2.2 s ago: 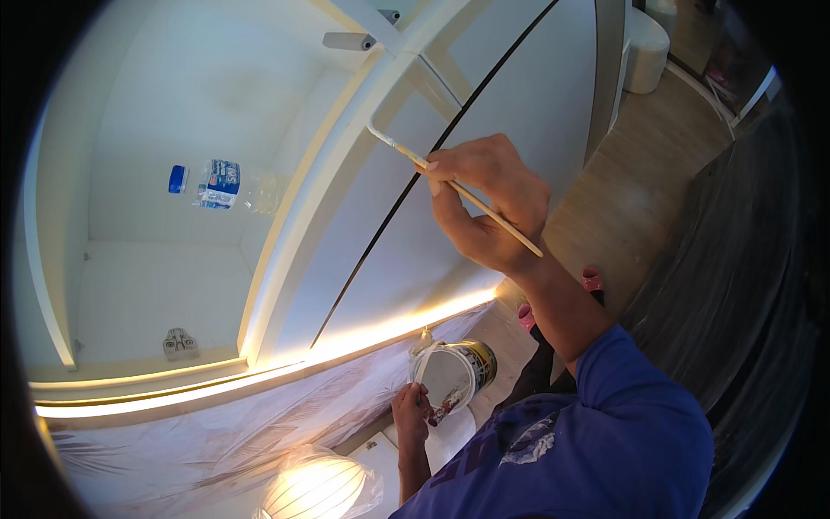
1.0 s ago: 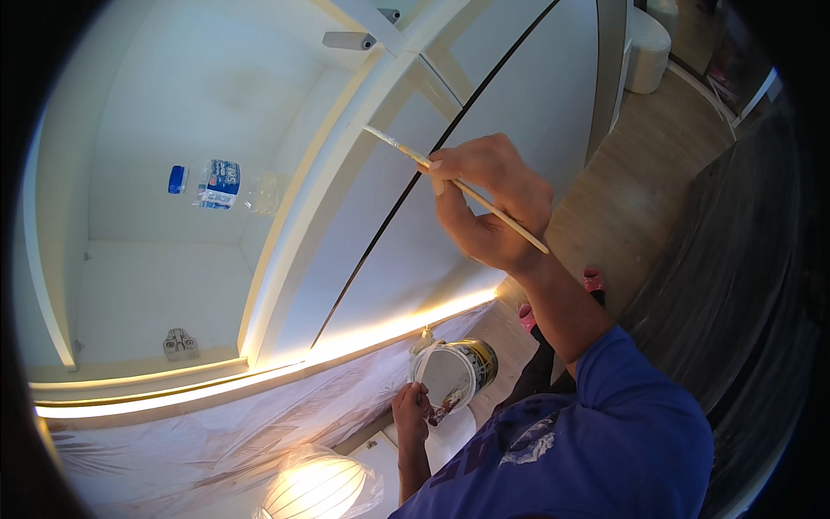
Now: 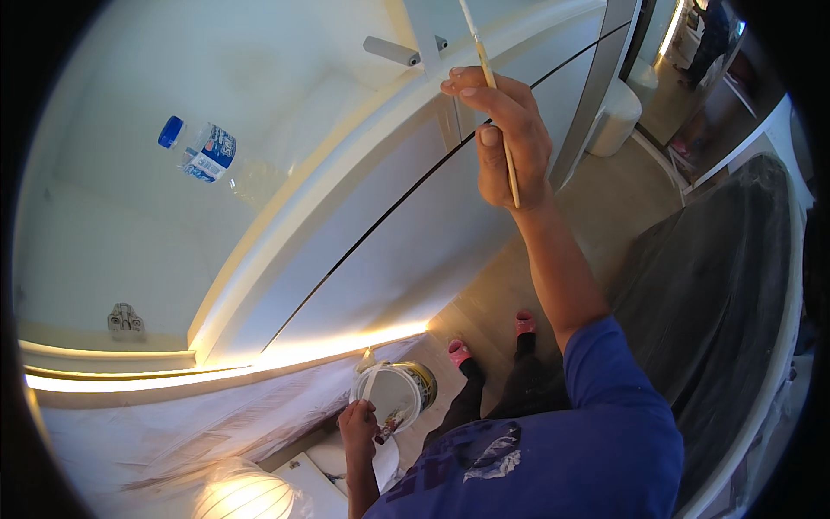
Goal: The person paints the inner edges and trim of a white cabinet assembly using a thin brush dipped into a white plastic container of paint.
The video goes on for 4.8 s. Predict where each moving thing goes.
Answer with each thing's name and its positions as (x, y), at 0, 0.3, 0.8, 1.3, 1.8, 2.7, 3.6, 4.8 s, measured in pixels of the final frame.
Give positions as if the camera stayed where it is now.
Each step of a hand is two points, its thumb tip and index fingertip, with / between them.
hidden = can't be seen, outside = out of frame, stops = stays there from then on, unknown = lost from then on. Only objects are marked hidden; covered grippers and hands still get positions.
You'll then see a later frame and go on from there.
thin wooden paintbrush: (493, 93) (468, 84) (437, 117) (414, 301) (502, 300) hidden hidden (543, 340)
white plastic paint bucket: (392, 396) (392, 396) (385, 399) (390, 399) (402, 386) (474, 377) (464, 392) (462, 369)
right hand: (474, 121)/(462, 97) (457, 109)/(442, 89) (425, 146)/(408, 119) (416, 343)/(396, 314) (506, 310)/(498, 297) (491, 344)/(486, 342) (468, 363)/(462, 363) (560, 336)/(549, 341)

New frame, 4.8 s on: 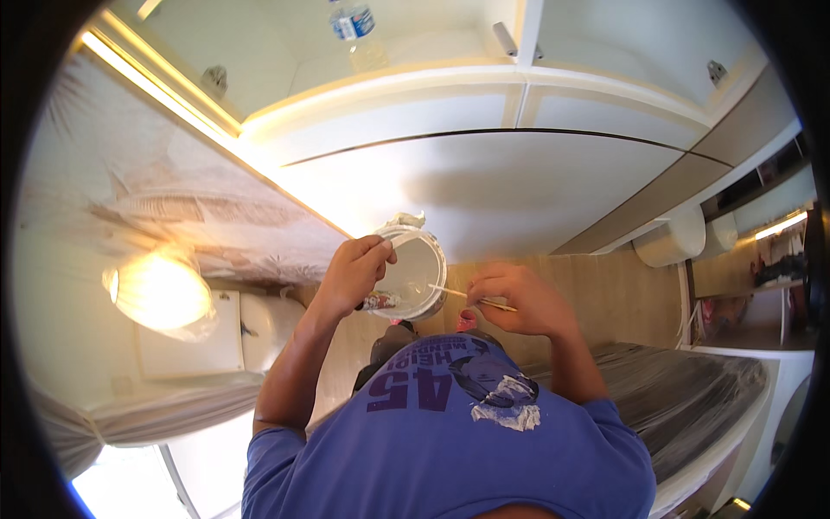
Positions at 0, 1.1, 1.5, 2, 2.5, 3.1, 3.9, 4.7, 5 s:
thin wooden paintbrush: (472, 298) (468, 205) (458, 175) (446, 154) (449, 155) (432, 161) (451, 158) (471, 155) (461, 157)
white plastic paint bucket: (403, 272) (363, 251) (369, 260) (354, 272) (346, 279) (351, 279) stops
left hand: (386, 248)/(389, 267) (358, 241)/(350, 253) (354, 250)/(345, 262) (343, 268)/(336, 278) (342, 279)/(332, 285) stops
right hand: (486, 307)/(476, 302) (471, 225)/(479, 220) (453, 179)/(459, 173) (444, 156)/(449, 151) (444, 155)/(450, 148) (433, 160)/(434, 154) (449, 158)/(452, 151) (466, 153)/(471, 147) (459, 155)/(463, 148)

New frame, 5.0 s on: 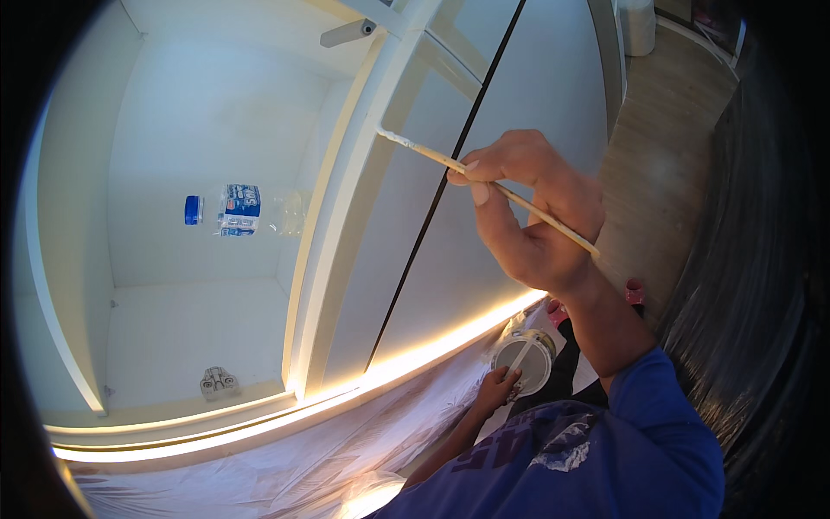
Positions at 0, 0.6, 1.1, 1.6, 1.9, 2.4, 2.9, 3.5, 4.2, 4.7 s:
thin wooden paintbrush: (490, 183) (496, 165) (476, 230) (469, 241) (476, 225) (459, 264) (454, 253) (462, 241) (473, 223) (489, 179)
right hand: (484, 182)/(479, 172) (490, 168)/(485, 157) (474, 227)/(468, 222) (467, 239)/(461, 236) (474, 228)/(468, 221) (461, 258)/(451, 257) (459, 249)/(452, 249) (462, 241)/(458, 241) (473, 222)/(466, 219) (488, 177)/(479, 167)

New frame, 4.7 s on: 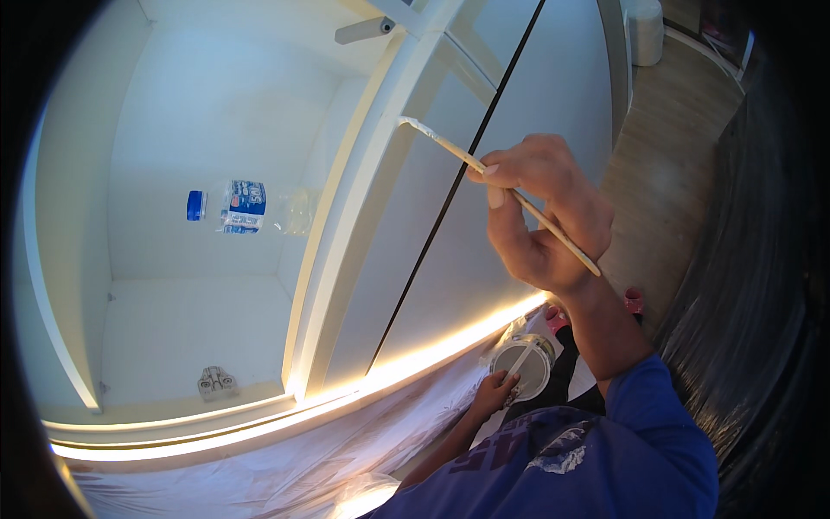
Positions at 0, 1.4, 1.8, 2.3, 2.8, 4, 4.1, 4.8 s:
thin wooden paintbrush: (503, 186) hidden (591, 335) (569, 330) (561, 339) stops
white plastic paint bucket: (524, 363) (550, 333) (582, 324) (566, 349) stops
left hand: (518, 374)/(516, 385) (548, 327)/(560, 337) (575, 313)/(583, 328) (575, 337)/(585, 349) (567, 343)/(577, 355) (569, 341)/(578, 353) stops
right hand: (502, 184)/(496, 173) (579, 335)/(578, 325) (585, 352)/(576, 345) (491, 157)/(442, 95) (469, 140)/(418, 96) (625, 279)/(627, 277) (609, 254)/(610, 233) (475, 167)/(445, 147)

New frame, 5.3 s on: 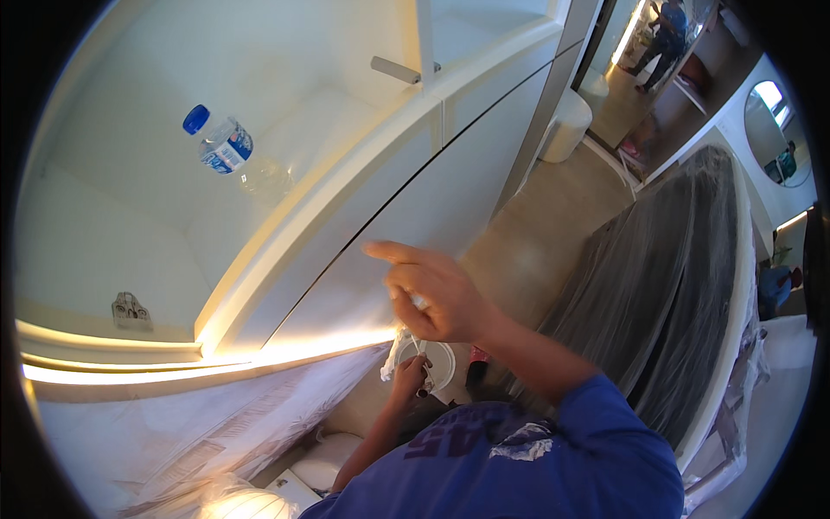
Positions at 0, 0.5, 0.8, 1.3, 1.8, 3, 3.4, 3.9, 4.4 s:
thin wooden paintbrush: (421, 356) (423, 354) (432, 365) (448, 384) (464, 354) hidden hidden hidden (415, 380)
white plastic paint bucket: (425, 363) (432, 365) (435, 358) (436, 370) (419, 390) (382, 400) (372, 403) (367, 404) (358, 406)
left hand: (423, 355)/(429, 367) (428, 356)/(436, 369) (417, 352)/(426, 356) (435, 364)/(446, 367) (408, 378)/(423, 389) (353, 354)/(390, 368) (341, 361)/(380, 380) (332, 362)/(372, 381) (321, 370)/(361, 379)
right hand: (398, 289)/(394, 278) (461, 352)/(461, 346) (445, 368)/(433, 349) (440, 384)/(440, 369) (461, 353)/(461, 353) (396, 370)/(376, 366) (388, 374)/(371, 372) (389, 378)/(378, 377) (421, 383)/(412, 377)

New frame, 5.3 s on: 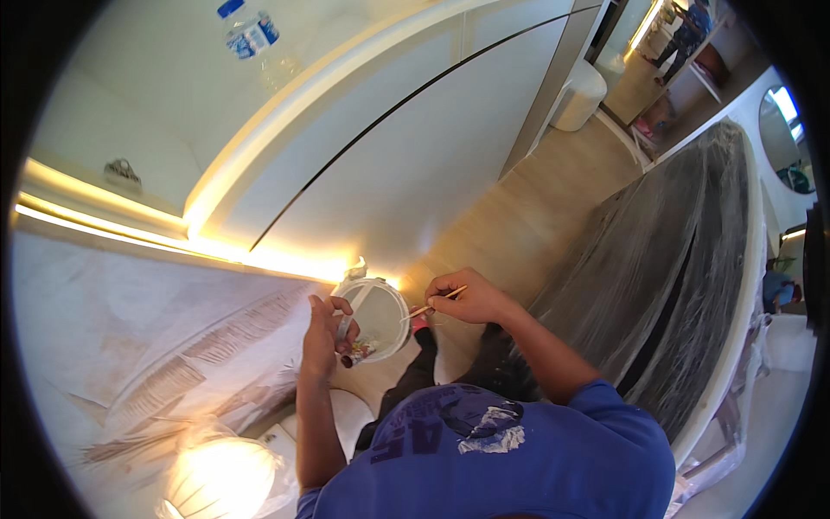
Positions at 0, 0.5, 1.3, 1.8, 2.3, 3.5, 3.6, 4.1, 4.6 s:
thin wooden paintbrush: (434, 304) (424, 306) (422, 153) (394, 147) (390, 146) (396, 140) (388, 145) (401, 135) (395, 140)
white plastic paint bucket: (370, 319) (371, 322) (365, 341) stops
left hand: (308, 293)/(347, 311) (307, 296)/(342, 315) (303, 326)/(335, 341) stops
right hand: (433, 303)/(429, 302) (424, 300)/(422, 307) (422, 160)/(423, 150) (389, 153)/(391, 141) (386, 152)/(385, 138) (392, 144)/(392, 132) (385, 148)/(382, 137) (395, 139)/(396, 126) (391, 142)/(390, 133)

